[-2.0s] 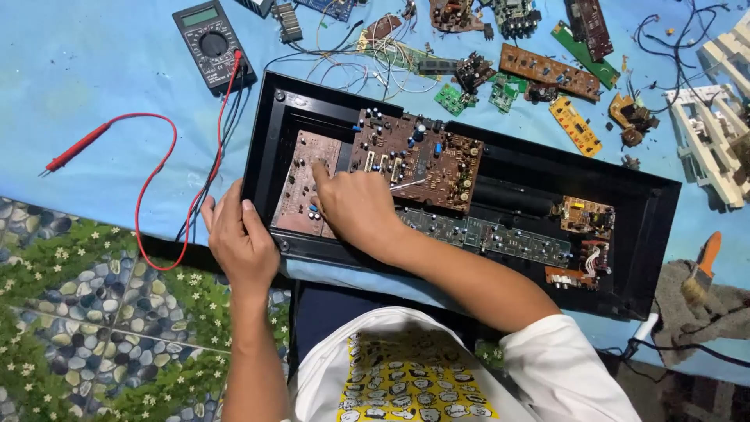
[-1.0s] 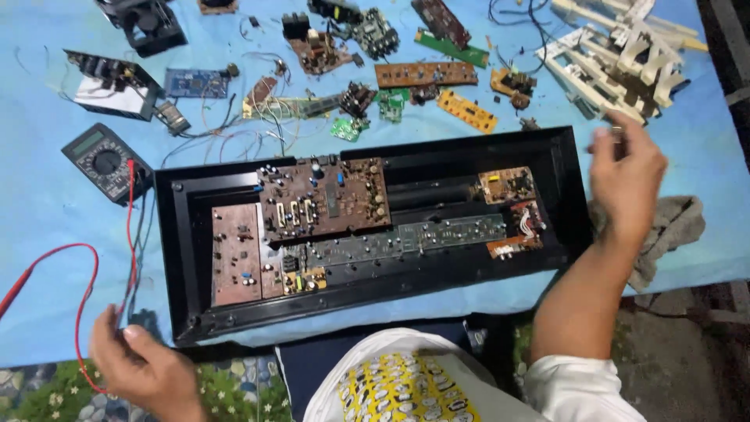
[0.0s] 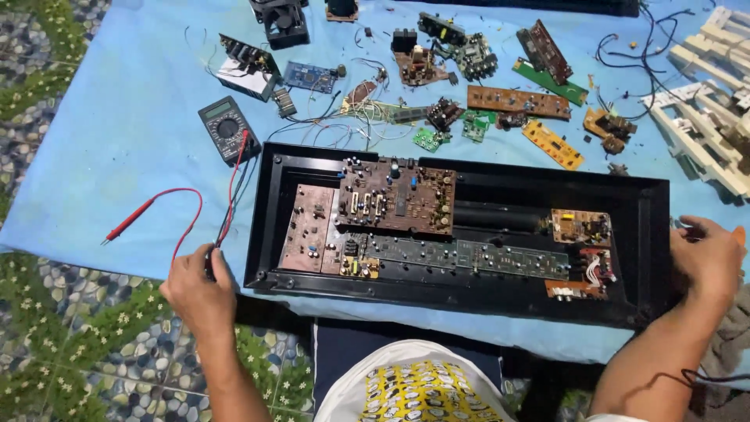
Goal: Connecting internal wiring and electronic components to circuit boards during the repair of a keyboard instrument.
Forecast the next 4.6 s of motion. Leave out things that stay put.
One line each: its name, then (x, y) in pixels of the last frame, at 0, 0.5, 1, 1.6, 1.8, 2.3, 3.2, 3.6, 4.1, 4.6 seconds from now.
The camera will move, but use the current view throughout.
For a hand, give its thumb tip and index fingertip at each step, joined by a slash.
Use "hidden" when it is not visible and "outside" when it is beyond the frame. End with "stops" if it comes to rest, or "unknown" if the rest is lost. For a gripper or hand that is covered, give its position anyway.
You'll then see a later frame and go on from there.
small metal screwdriver: (682, 227) (650, 254) stops
thin yellow wire: (366, 115) (366, 115) (341, 105) (316, 95) (311, 54) (315, 27) (406, 259) (455, 312) (465, 328) (471, 331)
left hand: (217, 254)/(210, 245) (213, 206)/(214, 192) (212, 236)/(216, 225) (230, 247)/(223, 226) (208, 257)/(202, 236) (206, 270)/(192, 241) (368, 287)/(376, 272) (409, 338)/(422, 329) (412, 354)/(427, 343) (418, 347)/(430, 336)
right hand: (672, 228)/(687, 223) (571, 159)/(579, 134) (332, 104)/(327, 93) (310, 87)/(320, 85) (294, 34)/(300, 44) outside (442, 276)/(438, 265) (494, 312)/(495, 304) (515, 316)/(515, 309) (480, 366)/(474, 323)

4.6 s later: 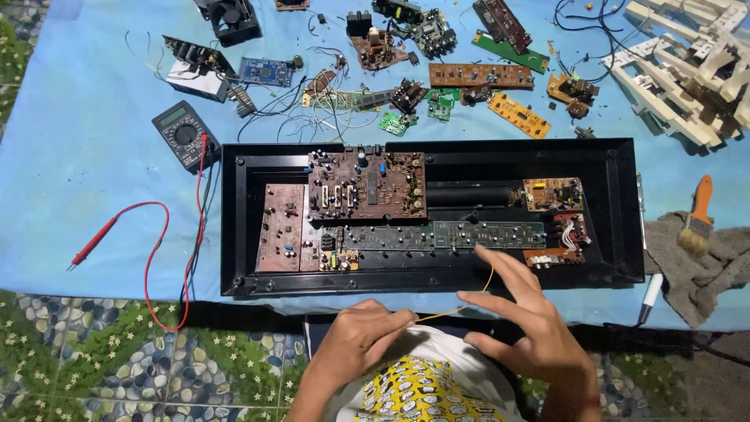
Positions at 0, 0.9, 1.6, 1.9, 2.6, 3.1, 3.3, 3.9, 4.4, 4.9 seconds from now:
thin yellow wire: (459, 307) (440, 312) (474, 244) stops
left hand: (403, 330)/(414, 318) (426, 323)/(436, 311) (447, 268)/(447, 244) (457, 269)/(434, 235) (462, 279)/(443, 244) stops
right hand: (469, 344)/(458, 300) (445, 324)/(446, 309) (499, 245)/(500, 246) (497, 248)/(497, 248) (487, 244)/(487, 245) (492, 247)/(493, 248) (491, 248)/(494, 249) (491, 248)/(493, 251) (491, 246)/(492, 249) (485, 247)/(485, 246)

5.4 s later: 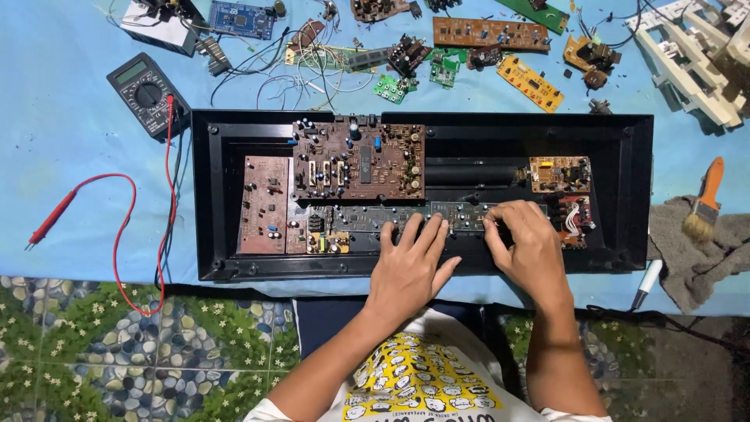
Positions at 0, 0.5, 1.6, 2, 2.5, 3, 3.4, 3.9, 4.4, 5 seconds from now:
thin yellow wire: (471, 219) (471, 222) (341, 234) (352, 8) outside outside hidden hidden hidden hidden
left hand: (460, 255)/(445, 222) (453, 247)/(449, 218) (349, 264)/(362, 280) (300, 297)/(316, 309) (251, 289)/(255, 285) (267, 275)/(272, 284) (260, 273)/(270, 289) (252, 270)/(264, 289) stops
right hand: (488, 221)/(489, 222) (496, 221)/(495, 222) (327, 193)/(324, 194) outside outside outside outside outside outside outside

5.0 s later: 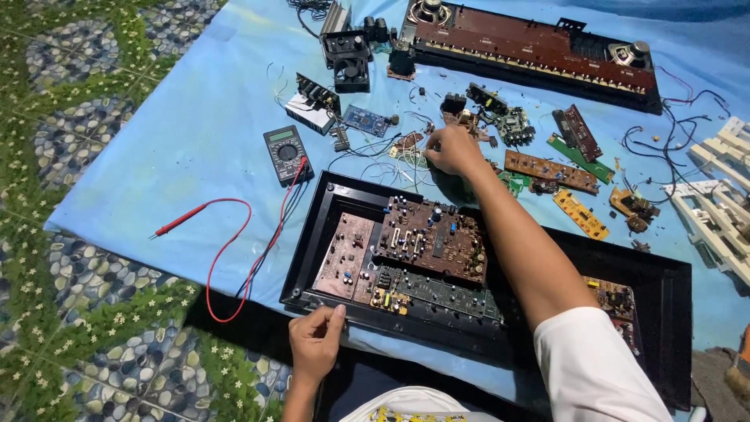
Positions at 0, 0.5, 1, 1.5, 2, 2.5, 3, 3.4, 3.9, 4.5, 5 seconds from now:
thin black wire: hidden (366, 153) (366, 153) (353, 151) (348, 120) (365, 81) (432, 41) (404, 108) (448, 130) (499, 83) hidden
left hand: (341, 309)/(342, 330) (341, 311)/(341, 331) (342, 314)/(341, 333) (342, 315)/(342, 337) (342, 314)/(341, 336) (338, 304)/(348, 317) (330, 271)/(301, 236) (379, 209)/(373, 184) (355, 212)/(359, 201) (301, 280)/(303, 268) (313, 286)/(312, 279)
right hand: (429, 154)/(431, 147) (434, 126)/(433, 125) (367, 148)/(364, 144) (370, 156)/(368, 152) (369, 121)/(366, 118) (404, 71)/(397, 61) (446, 42)/(433, 35) (429, 89)/(411, 81) (512, 39)/(490, 33) (514, 54)/(503, 61) (469, 116)/(485, 101)

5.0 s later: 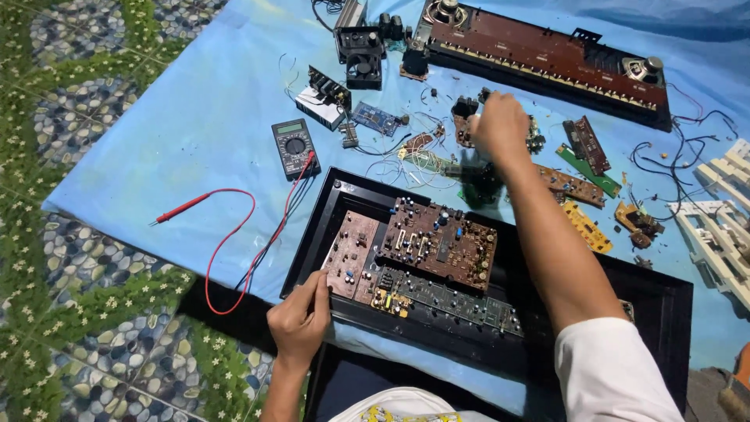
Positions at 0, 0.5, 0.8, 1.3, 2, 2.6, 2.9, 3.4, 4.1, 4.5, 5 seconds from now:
thin reddish-brown wire: (396, 159) (391, 163) (395, 152) (415, 133) (425, 122) (419, 194) (431, 231) (451, 238) (427, 271) (429, 272) (439, 277)
left hand: (319, 278)/(319, 271) (317, 283)/(320, 273) (313, 285)/(316, 272) (323, 269)/(310, 241) (365, 139)/(355, 125) (367, 207)/(378, 216) (383, 250)/(395, 257) (361, 259)/(372, 262) (397, 254)/(417, 253) (412, 254)/(433, 249) (417, 261)/(439, 258)
right hand: (479, 121)/(497, 107) (390, 169)/(400, 168) (397, 150)/(399, 156) (422, 116)/(419, 116) (431, 105)/(428, 103) (450, 159)/(447, 154) (464, 184)/(464, 181) (510, 181)/(511, 179) (424, 263)/(418, 258) (422, 272)/(416, 267) (425, 277)/(422, 271)

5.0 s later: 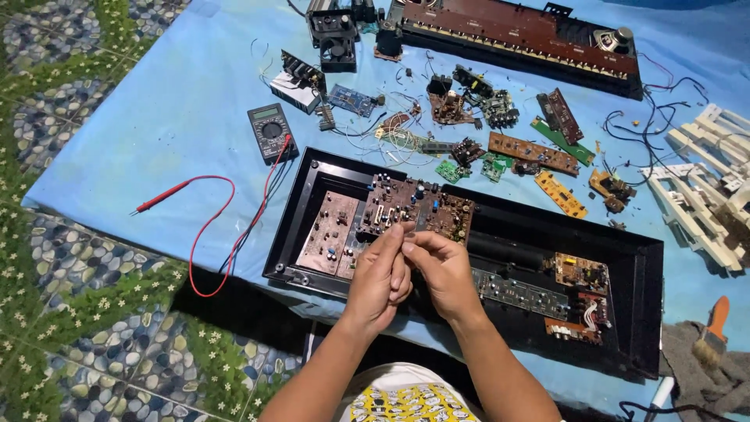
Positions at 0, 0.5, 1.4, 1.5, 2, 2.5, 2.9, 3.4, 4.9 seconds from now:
thin reddish-brown wire: (405, 234) (417, 234) (418, 234) (419, 234) (422, 238) (424, 252) (418, 260) (315, 238) (396, 235)
left hand: (393, 230)/(415, 227) (407, 234)/(418, 229) (408, 237)/(420, 230) (410, 237)/(421, 231) (414, 241)/(425, 235) (424, 261)/(427, 248) (422, 273)/(425, 258) (363, 292)/(377, 318) (381, 225)/(400, 226)
right hand: (402, 246)/(399, 242) (422, 247)/(422, 245) (420, 246)/(420, 241) (421, 245)/(420, 241) (422, 248)/(424, 245) (426, 266)/(428, 262) (420, 276)/(426, 275) (411, 288)/(410, 293) (403, 251)/(407, 241)

